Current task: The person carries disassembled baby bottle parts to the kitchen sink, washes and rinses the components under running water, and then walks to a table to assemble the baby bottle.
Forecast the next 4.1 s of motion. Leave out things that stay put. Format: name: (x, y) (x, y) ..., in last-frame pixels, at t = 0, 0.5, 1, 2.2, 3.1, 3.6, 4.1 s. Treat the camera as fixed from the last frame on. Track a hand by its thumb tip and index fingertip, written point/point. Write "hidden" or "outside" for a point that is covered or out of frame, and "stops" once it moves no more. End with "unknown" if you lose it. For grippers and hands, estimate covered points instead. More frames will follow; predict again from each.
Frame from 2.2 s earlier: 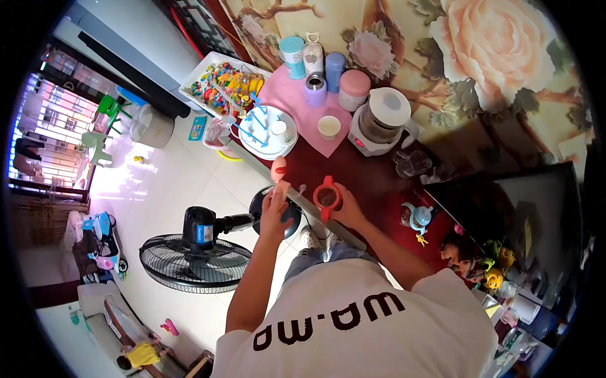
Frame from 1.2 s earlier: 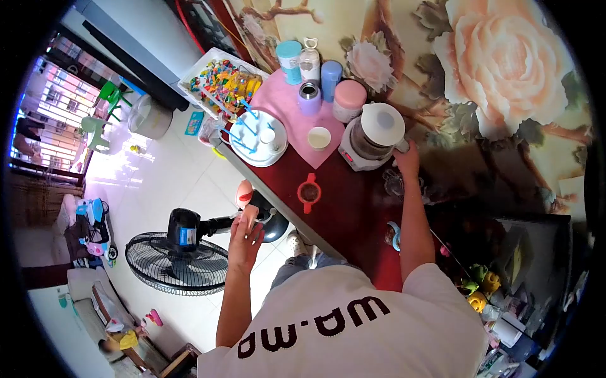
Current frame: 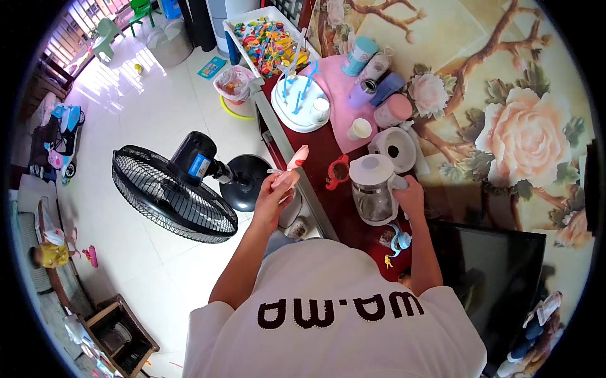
pink bottle lid with straw: (291, 168) (287, 170) (287, 168) (291, 166) (305, 165) (321, 163) (366, 160)
glass kettle with white lid: (374, 189) (370, 188) (372, 188) (375, 188) (419, 143) (410, 146) (414, 141)
left hand: (286, 181)/(282, 175) (284, 182)/(280, 176) (282, 178)/(280, 173) (285, 175)/(282, 170) (300, 175)/(292, 171) (320, 175)/(309, 166) (362, 173)/(353, 151)
right hand: (395, 189)/(401, 181) (388, 182)/(393, 173) (390, 178)/(392, 171) (394, 181)/(396, 174) (431, 165)/(437, 156) (419, 168)/(427, 160) (379, 171)/(389, 142)

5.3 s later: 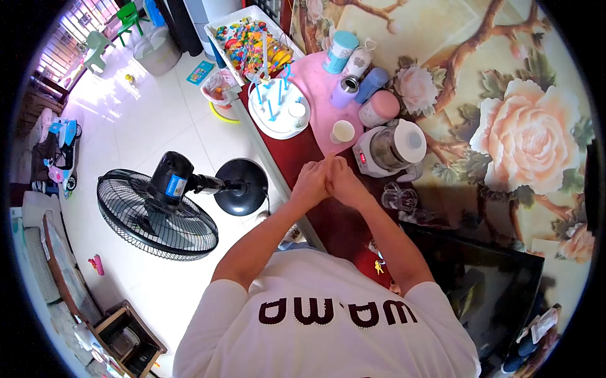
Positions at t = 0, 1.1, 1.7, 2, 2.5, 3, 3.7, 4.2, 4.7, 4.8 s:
clear baby bottle with red handles: hidden (315, 182) (320, 186) (323, 183) (345, 196) (399, 157) (466, 194) (487, 185) (495, 180) (492, 185)
pink bottle lid with straw: hidden (321, 174) (329, 180) (335, 182) (374, 196) (440, 146) (519, 192) (545, 179) (556, 177) (553, 176)
left hand: (331, 185)/(333, 152) (313, 188)/(318, 165) (321, 202)/(321, 168) (323, 204)/(325, 163) (342, 224)/(360, 180) (402, 186)/(399, 127) (466, 217)/(459, 145) (488, 208)/(486, 154) (482, 191)/(489, 162) (485, 190)/(491, 163)
right hand: (325, 180)/(331, 160) (318, 184)/(322, 162) (330, 193)/(333, 163) (340, 199)/(336, 166) (386, 221)/(370, 177) (425, 184)/(466, 131) (508, 236)/(515, 176) (533, 228)/(537, 169) (541, 229)/(554, 170) (545, 232)/(557, 171)

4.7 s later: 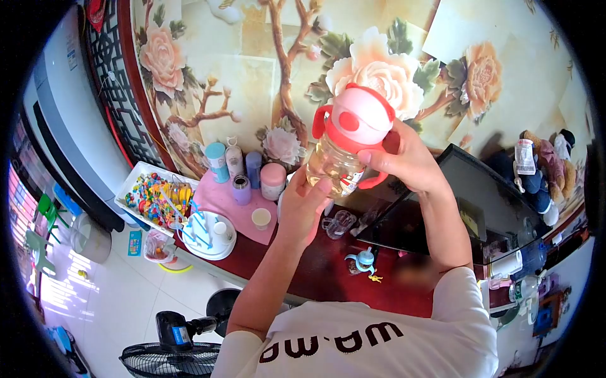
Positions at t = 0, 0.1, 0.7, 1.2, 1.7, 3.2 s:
clear baby bottle with red handles: (338, 163) (338, 168) (339, 169) (295, 173) (243, 187) (220, 249)
pink bottle lid with straw: (361, 115) (357, 119) (356, 119) (303, 118) (257, 132) (224, 221)
left hand: (326, 180)/(325, 158) (326, 178)/(326, 157) (306, 161)/(330, 151) (289, 193)/(291, 155) (252, 210)/(235, 168) (243, 256)/(218, 231)
right hand: (361, 159)/(352, 117) (362, 158)/(353, 115) (375, 163)/(344, 123) (328, 164)/(296, 112) (284, 162)/(226, 82) (214, 237)/(201, 218)

